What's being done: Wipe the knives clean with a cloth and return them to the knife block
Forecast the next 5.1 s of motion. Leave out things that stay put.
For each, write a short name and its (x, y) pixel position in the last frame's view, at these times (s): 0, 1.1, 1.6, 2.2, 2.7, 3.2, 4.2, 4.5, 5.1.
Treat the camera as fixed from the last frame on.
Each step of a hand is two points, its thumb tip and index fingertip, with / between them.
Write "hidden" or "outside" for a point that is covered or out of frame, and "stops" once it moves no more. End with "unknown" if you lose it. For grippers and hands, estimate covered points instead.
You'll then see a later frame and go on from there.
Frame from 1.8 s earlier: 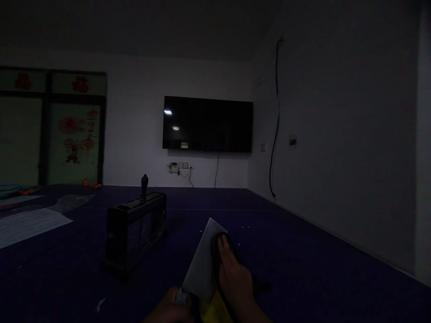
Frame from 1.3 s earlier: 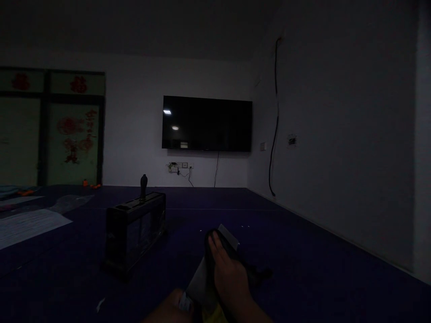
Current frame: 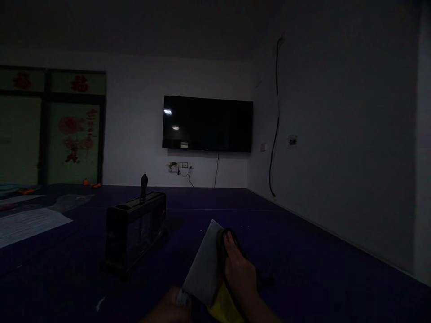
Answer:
steel cleaver: (203, 266) hidden hidden (205, 272) (203, 266) (200, 263) (191, 258) (189, 257) (187, 254)
yellow and dark gray cloth: (223, 289) (225, 291) (225, 291) (224, 289) (223, 287) (219, 286) (209, 283) (207, 285) (197, 291)
right hand: (233, 258)/(222, 234) (229, 256)/(215, 231) (229, 255)/(217, 229) (230, 257)/(218, 232) (232, 258)/(219, 234) (229, 263)/(216, 240) (221, 277)/(205, 252) (219, 279)/(202, 254) (207, 292)/(191, 275)

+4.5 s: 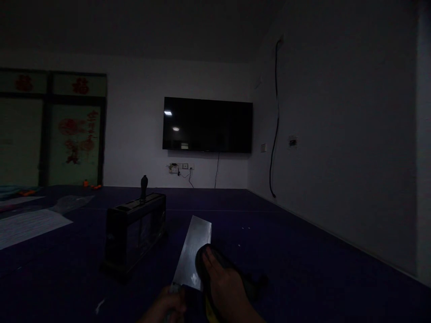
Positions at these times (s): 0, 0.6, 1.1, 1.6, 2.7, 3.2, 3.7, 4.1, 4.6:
steel cleaver: (189, 258) (187, 256) (188, 256) (188, 257) (202, 268) (201, 270) (197, 271) (190, 271) (200, 256)
yellow and dark gray cloth: (207, 287) (197, 293) (201, 289) (202, 288) (221, 285) (219, 287) (212, 288) (205, 290) (194, 300)
left hand: (189, 299)/(177, 313) (190, 281)/(184, 305) (192, 306)/(179, 310) (189, 305)/(180, 310) outside/(182, 310) outside/(182, 312) outside/(182, 310) (189, 317)/(184, 307) (194, 314)/(186, 312)
right hand: (219, 281)/(202, 256) (207, 294)/(191, 277) (210, 290)/(194, 269) (213, 286)/(196, 265) (231, 256)/(216, 229) (229, 259)/(212, 235) (224, 270)/(203, 244) (216, 282)/(196, 258) (202, 299)/(183, 284)

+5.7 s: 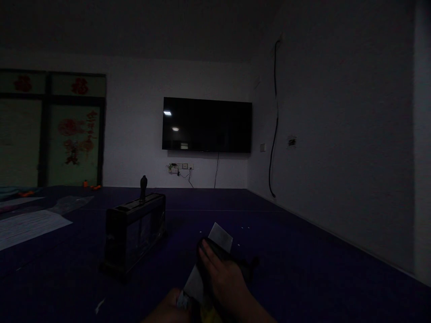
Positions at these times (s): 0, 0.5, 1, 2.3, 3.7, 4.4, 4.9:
steel cleaver: (196, 277) (202, 277) (203, 271) (185, 254) (164, 183) (125, 178) (126, 180)
yellow and dark gray cloth: (208, 291) (223, 290) (224, 286) (206, 300) (206, 304) (204, 306) (202, 306)
left hand: (196, 320)/(187, 310) outside/(186, 315) (191, 316)/(184, 307) (188, 293)/(179, 301) (154, 192)/(141, 195) (114, 169)/(109, 169) (114, 170)/(107, 172)
right hand: (218, 275)/(198, 251) (227, 258)/(210, 234) (231, 255)/(217, 231) (202, 281)/(199, 287) (197, 278)/(189, 283) (195, 277)/(187, 289) (195, 278)/(186, 290)

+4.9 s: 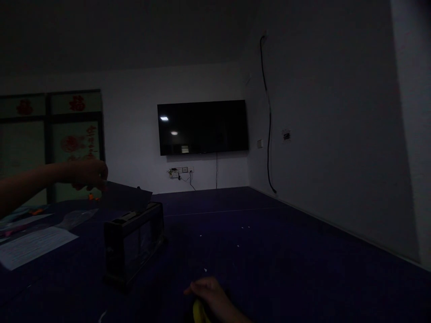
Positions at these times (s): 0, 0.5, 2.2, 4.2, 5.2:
steel cleaver: (119, 194) (118, 194) hidden (152, 200) (152, 200)
yellow and dark gray cloth: (201, 310) (201, 309) (226, 298) (226, 294) (212, 307)
black-handled honing rod: (135, 206) (135, 206) (135, 206) (138, 203) (170, 273)
right hand: (192, 284)/(186, 295) (192, 284)/(186, 295) (189, 288)/(182, 299) (189, 289)/(182, 303) (199, 276)/(189, 287)

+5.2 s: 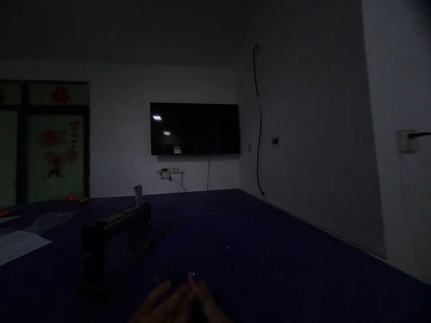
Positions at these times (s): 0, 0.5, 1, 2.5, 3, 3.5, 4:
yellow and dark gray cloth: (199, 312) (197, 312) (195, 313) hidden (189, 300) (189, 302) (190, 305)
black-handled honing rod: (155, 278) (170, 285) (183, 271) (184, 269) (186, 273) stops
left hand: (180, 322)/(194, 309) outside (178, 300)/(175, 309) (179, 319)/(183, 312) (177, 322)/(183, 314) outside/(184, 322) outside

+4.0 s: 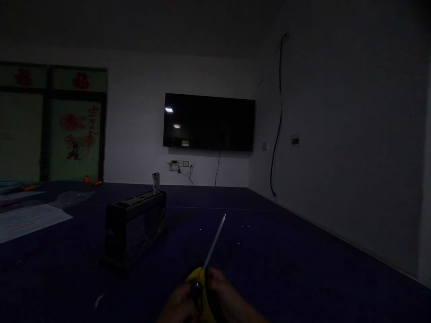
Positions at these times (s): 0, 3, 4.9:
right hand: (201, 288)/(194, 277) (201, 277)/(195, 271) (204, 273)/(193, 268)

